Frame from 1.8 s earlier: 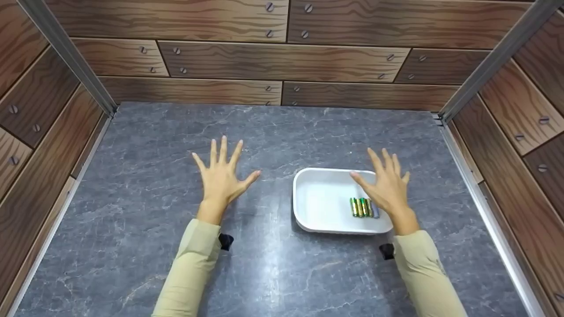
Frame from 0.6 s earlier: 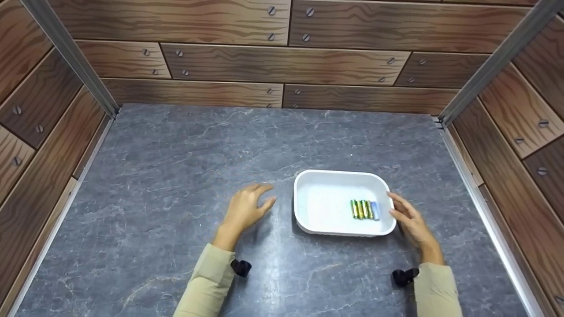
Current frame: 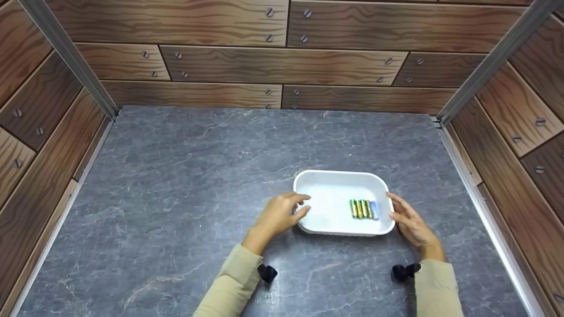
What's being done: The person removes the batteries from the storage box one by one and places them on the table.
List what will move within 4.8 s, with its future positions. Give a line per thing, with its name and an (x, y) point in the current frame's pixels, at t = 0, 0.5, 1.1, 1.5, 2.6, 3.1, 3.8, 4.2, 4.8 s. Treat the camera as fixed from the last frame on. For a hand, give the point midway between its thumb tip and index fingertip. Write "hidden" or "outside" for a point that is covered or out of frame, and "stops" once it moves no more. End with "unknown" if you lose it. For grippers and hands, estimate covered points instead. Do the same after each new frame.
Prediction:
green and gold battery: (353, 209) (353, 209) (353, 209) (353, 209) (348, 209) (346, 208) (346, 201) (338, 198) (318, 193)
left hand: (318, 206) (340, 210) (344, 210) (347, 210) (353, 213) (352, 214) (353, 207) (343, 203) (326, 197)

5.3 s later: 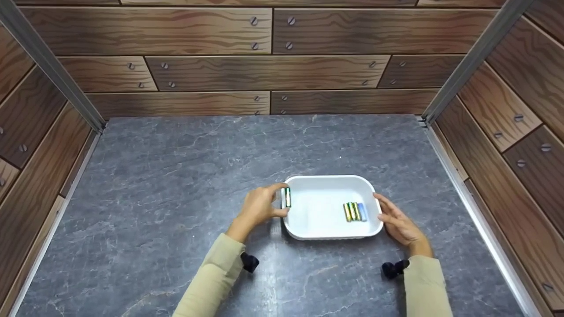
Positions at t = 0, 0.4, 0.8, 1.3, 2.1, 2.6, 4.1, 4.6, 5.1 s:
green and gold battery: (287, 197) (276, 201) (271, 206) (265, 209) (267, 209) (261, 210) stops
left hand: (297, 201) (287, 204) (281, 209) (277, 214) (277, 214) (279, 209) (326, 207) (338, 208) (348, 211)

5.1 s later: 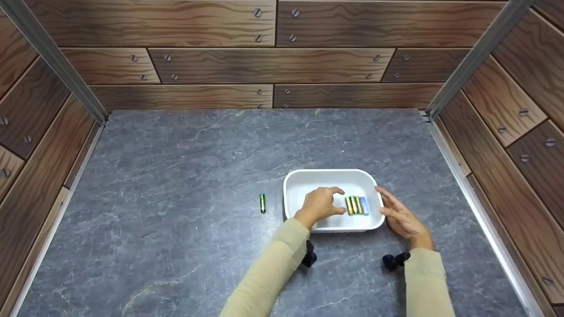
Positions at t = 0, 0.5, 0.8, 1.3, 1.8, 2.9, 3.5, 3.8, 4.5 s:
green and gold battery: (349, 205) (349, 205) (349, 205) (349, 205) (347, 204) (344, 197) (330, 197) (319, 197) (297, 196)
left hand: (350, 205) (357, 206) (356, 207) (355, 211) (353, 213) (353, 203) (339, 202) (329, 201) (308, 200)

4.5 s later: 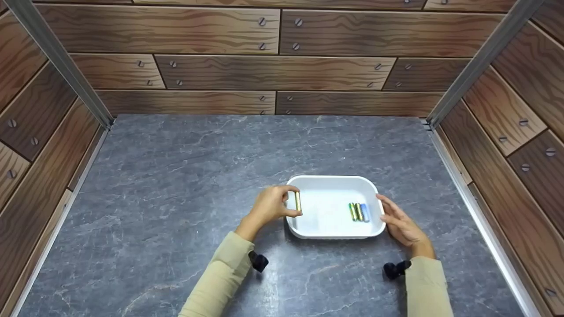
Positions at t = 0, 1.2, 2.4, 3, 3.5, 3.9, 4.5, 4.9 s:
green and gold battery: (298, 202) (265, 206) (258, 208) stops
left hand: (308, 206) (277, 210) (271, 212) (271, 211) (275, 205) (286, 202) (323, 207) (341, 211)

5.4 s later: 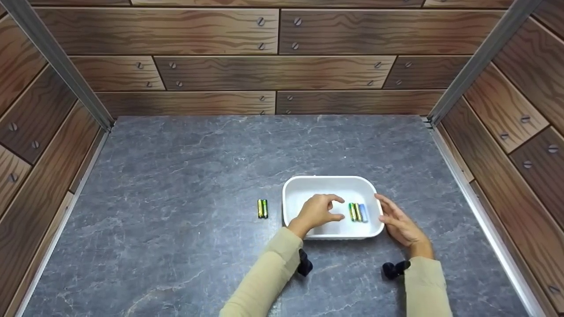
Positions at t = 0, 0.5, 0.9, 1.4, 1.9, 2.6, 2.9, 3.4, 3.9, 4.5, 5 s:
green and gold battery: (352, 212) (352, 212) (352, 212) (352, 212) (351, 211) (352, 212) (352, 211) (351, 207) (352, 204) (344, 201) (336, 205)

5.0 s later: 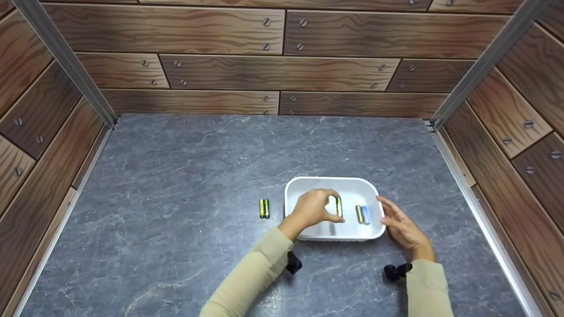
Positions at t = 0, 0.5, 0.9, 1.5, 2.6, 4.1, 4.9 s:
green and gold battery: (338, 206) (319, 207) (303, 203) (287, 204) (262, 208) (257, 208) (257, 208)
left hand: (348, 212) (329, 212) (315, 208) (299, 209) (274, 212) (269, 212) (272, 204)

